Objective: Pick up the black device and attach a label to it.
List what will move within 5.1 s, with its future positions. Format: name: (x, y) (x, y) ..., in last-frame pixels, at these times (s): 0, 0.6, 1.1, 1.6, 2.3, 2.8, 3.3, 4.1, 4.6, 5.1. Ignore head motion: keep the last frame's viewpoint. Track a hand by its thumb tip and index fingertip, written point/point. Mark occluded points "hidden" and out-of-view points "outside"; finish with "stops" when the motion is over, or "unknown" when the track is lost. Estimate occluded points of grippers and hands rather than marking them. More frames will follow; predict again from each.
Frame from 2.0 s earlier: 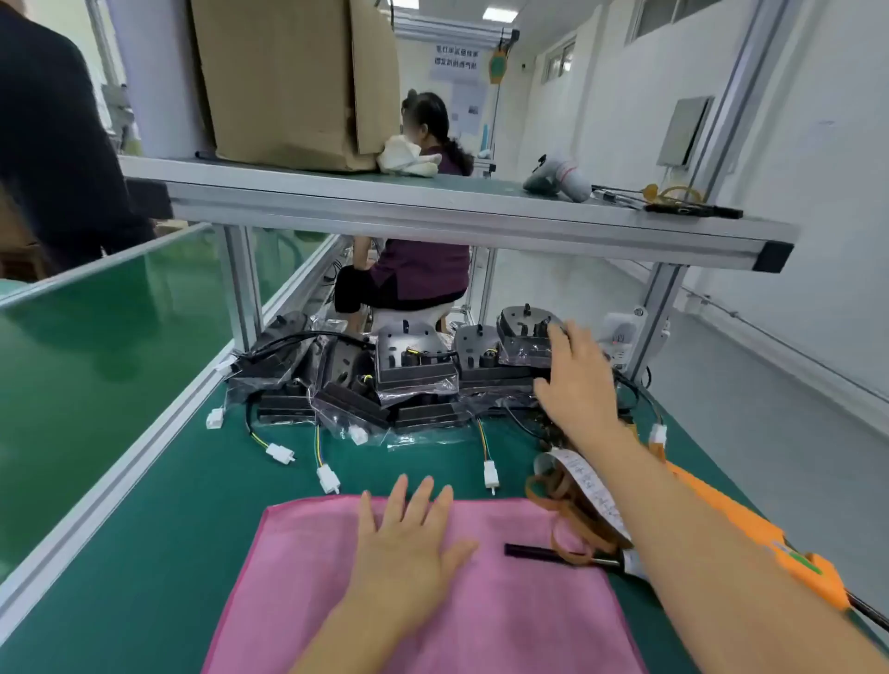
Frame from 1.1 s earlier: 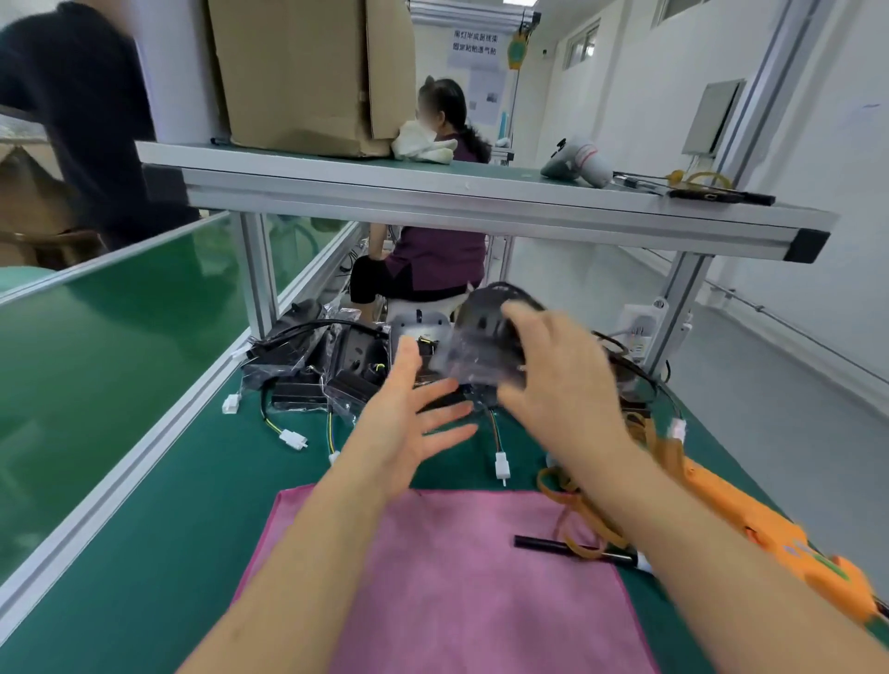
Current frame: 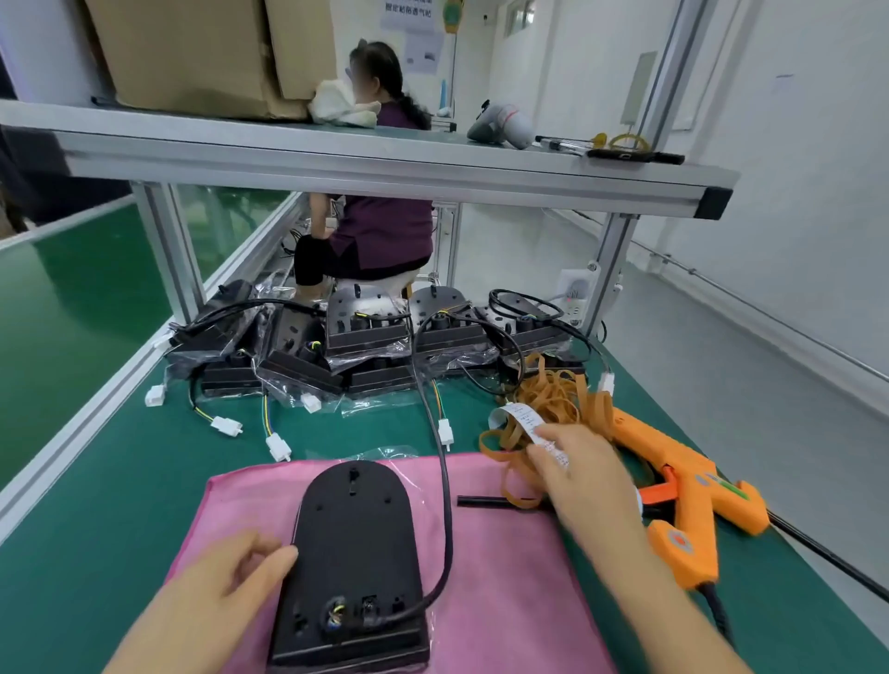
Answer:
white label strip: (542, 435) (520, 420) (512, 434) (512, 511) (528, 529) (531, 545) (529, 538) (546, 552) stops
small white label: hidden hidden hidden hidden hidden hidden hidden (389, 525) (357, 516) (358, 524)
left hand: (293, 552)/(298, 556) (425, 461)/(419, 481) (516, 427)/(518, 449) (500, 487)/(474, 480) (518, 503)/(518, 503) (504, 492)/(516, 502) (423, 468)/(425, 471) (358, 506)/(364, 517) (345, 511)/(338, 524) (336, 515)/(331, 532)
right hand: (528, 447)/(524, 429) (520, 422)/(524, 402) (532, 461)/(528, 417) (507, 492)/(503, 509) (511, 505)/(503, 507) (526, 529)/(516, 519) (524, 500)/(513, 503) (396, 515)/(400, 535) (361, 507)/(366, 519) (363, 509)/(382, 527)

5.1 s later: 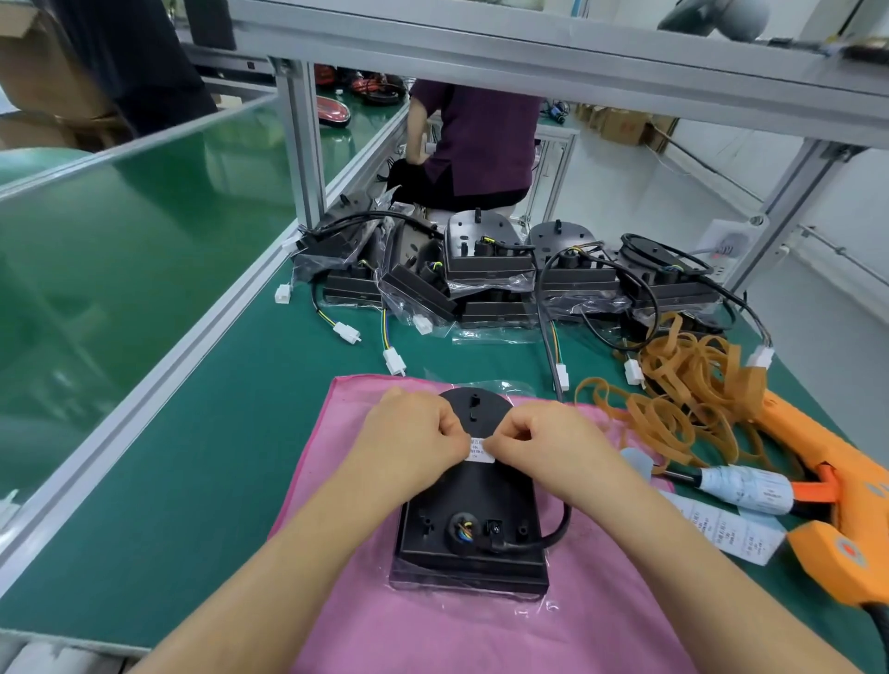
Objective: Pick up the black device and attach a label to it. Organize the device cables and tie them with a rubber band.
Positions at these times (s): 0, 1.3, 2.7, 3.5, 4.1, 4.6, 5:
black device with cable: (472, 495) (472, 495) (480, 471) (512, 472) (520, 509) (533, 493) (532, 486)
small white label: (479, 450) (476, 450) (505, 440) (542, 442) (548, 477) (566, 460) (570, 451)
left hand: (457, 436)/(455, 451) (463, 416)/(450, 409) (475, 461)/(460, 455) (515, 478)/(492, 444) (532, 322)/(541, 317) (569, 242)/(588, 240) (492, 314)/(482, 339)
right hand: (484, 437)/(503, 458) (514, 475)/(492, 460) (544, 477)/(547, 475) (562, 467)/(522, 461) (579, 495)/(543, 476) (593, 484)/(554, 461) (583, 485)/(556, 454)

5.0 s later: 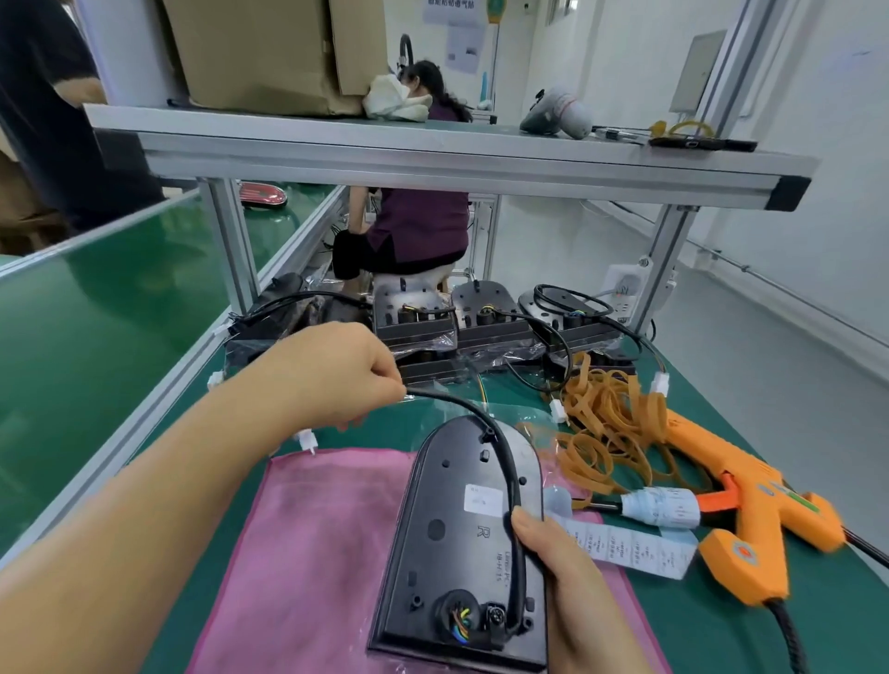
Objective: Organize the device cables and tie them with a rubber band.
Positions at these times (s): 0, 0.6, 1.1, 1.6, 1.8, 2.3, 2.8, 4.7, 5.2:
black device with cable: (465, 539) (465, 468) (449, 465) (451, 477) (445, 482) (435, 461) (419, 455) (455, 527) (449, 535)
small white label: (483, 500) (474, 433) (458, 430) (462, 436) (456, 441) (441, 428) (425, 416) (461, 493) (453, 500)
left hand: (398, 383)/(391, 407) (425, 447)/(435, 478) (428, 459)/(393, 465) (446, 476)/(452, 466) (441, 478)/(448, 475) (430, 462)/(431, 483) (413, 452)/(424, 458) (454, 507)/(437, 491) (545, 441)/(535, 421)
right hand: (491, 532)/(476, 505) (490, 454)/(479, 446) (476, 450)/(467, 446) (481, 452)/(455, 457) (485, 454)/(494, 437) (430, 568)/(406, 597) (449, 579)/(437, 558) (474, 501)/(457, 494) unknown

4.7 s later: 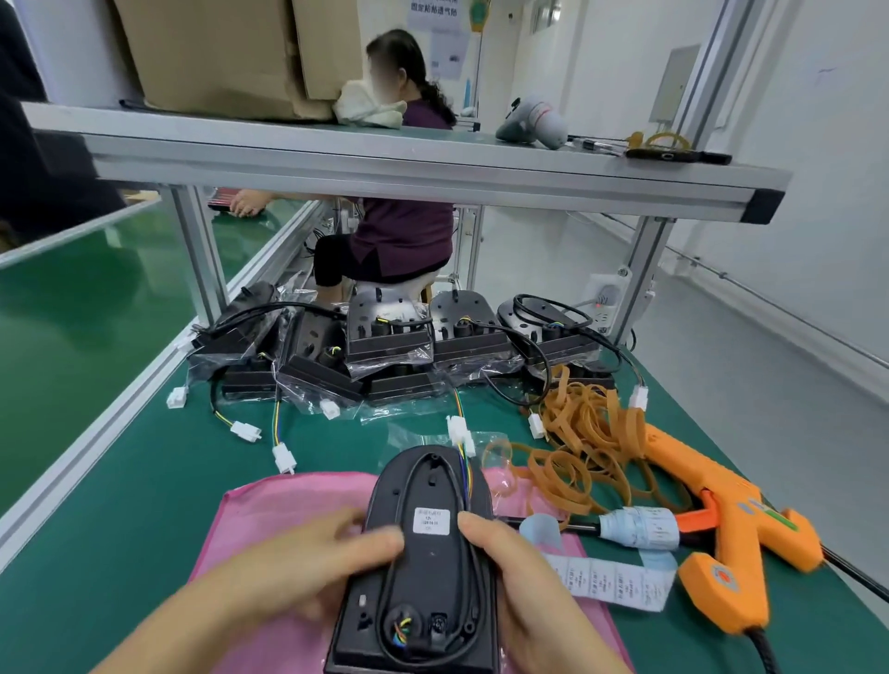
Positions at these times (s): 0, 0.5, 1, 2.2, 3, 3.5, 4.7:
black device with cable: (424, 559) (418, 566) (413, 573) (413, 591) (436, 610) (443, 593) (437, 581)
small white label: (431, 521) (423, 528) (416, 535) (412, 567) (428, 593) (433, 566) (425, 535)
tan rubber band: hidden hidden (513, 372) hidden (400, 472) (377, 465) (446, 473)
left hand: (419, 543)/(407, 518) (522, 459)/(513, 437) (483, 378)/(489, 369) (414, 460)/(412, 459) (379, 457)/(373, 458) (371, 489)/(336, 512) (452, 483)/(430, 479)

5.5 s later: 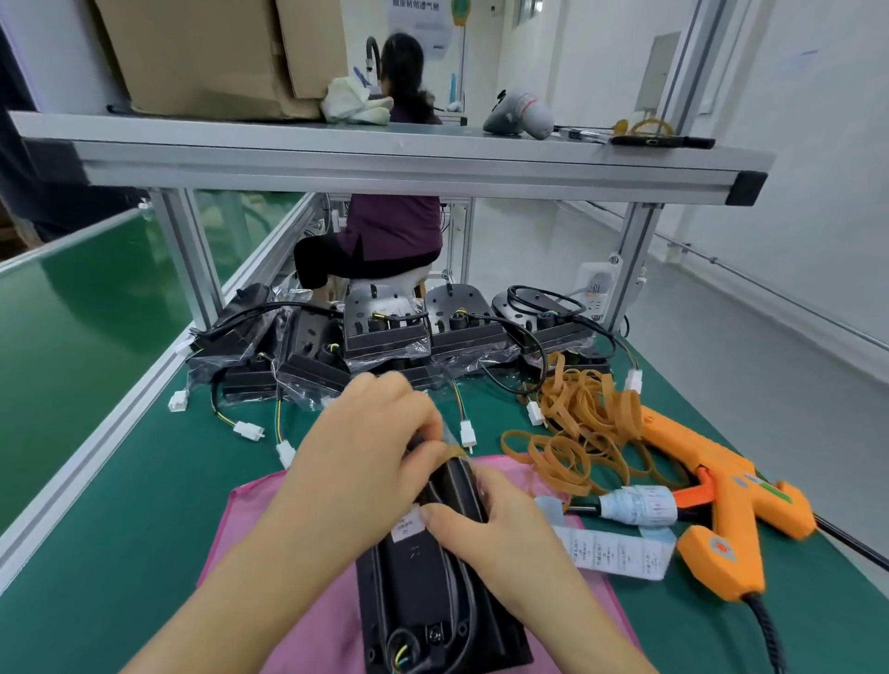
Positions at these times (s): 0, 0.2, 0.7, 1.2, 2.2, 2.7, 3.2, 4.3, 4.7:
black device with cable: (431, 570) (429, 569) (440, 523) (444, 519) (367, 529) (425, 543) (442, 557) (392, 558) (416, 550)
small white label: (407, 524) (405, 526) (460, 485) (470, 478) (385, 538) (425, 563) hidden (414, 591) (433, 572)
tan rubber band: (453, 452) (405, 499) (446, 467) (447, 453) (401, 558) (427, 586) hidden (438, 593) (453, 579)
left hand: (449, 436)/(436, 447) (446, 408)/(440, 404) (411, 510)/(421, 486) (413, 519)/(409, 454) (313, 479)/(359, 411) (476, 396)/(481, 385) (564, 457)/(562, 463) (403, 434)/(404, 432) (408, 402)/(402, 406)
right hand: (425, 510)/(429, 486) (425, 517)/(431, 480) (476, 480)/(421, 475) (517, 484)/(424, 471) (513, 442)/(492, 444) (429, 515)/(428, 498) (438, 523)/(434, 507) (404, 526)/(392, 466) (423, 517)/(401, 500)

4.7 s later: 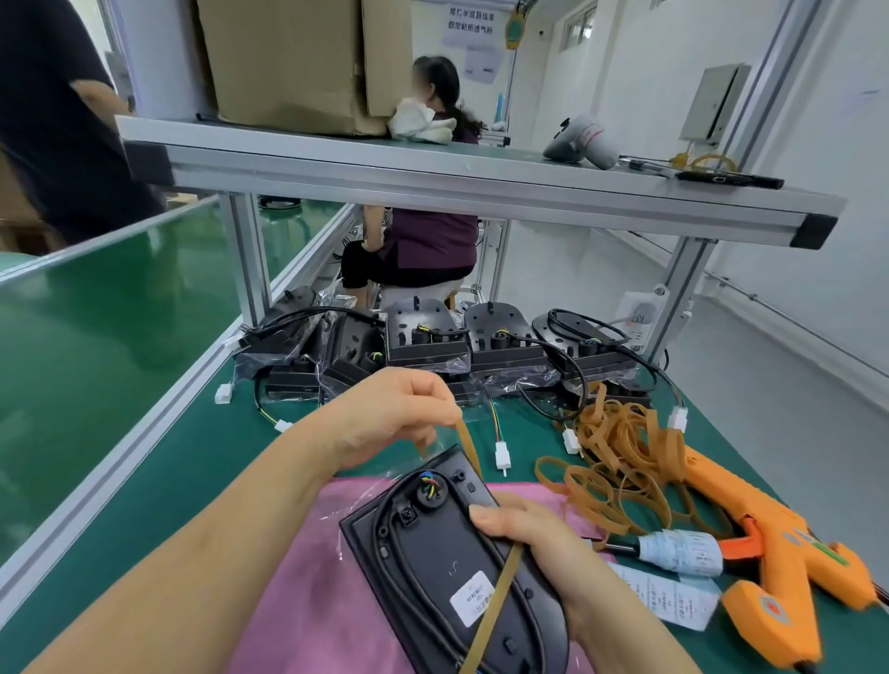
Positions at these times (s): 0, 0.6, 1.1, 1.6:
black device with cable: (456, 573) (492, 549) (493, 555) (500, 549)
small white label: (472, 598) (499, 570) (495, 569) (500, 560)
tan rubber band: (493, 607) (506, 600) (495, 602) (503, 587)
tan rubber band: (467, 442) (444, 443) (490, 460) (498, 476)
left hand: (459, 421)/(454, 425) (402, 464)/(397, 461) (443, 461)/(448, 472) (453, 517)/(442, 516)
right hand: (468, 539)/(440, 518) (502, 517)/(489, 504) (512, 505)/(492, 491) (526, 503)/(514, 478)

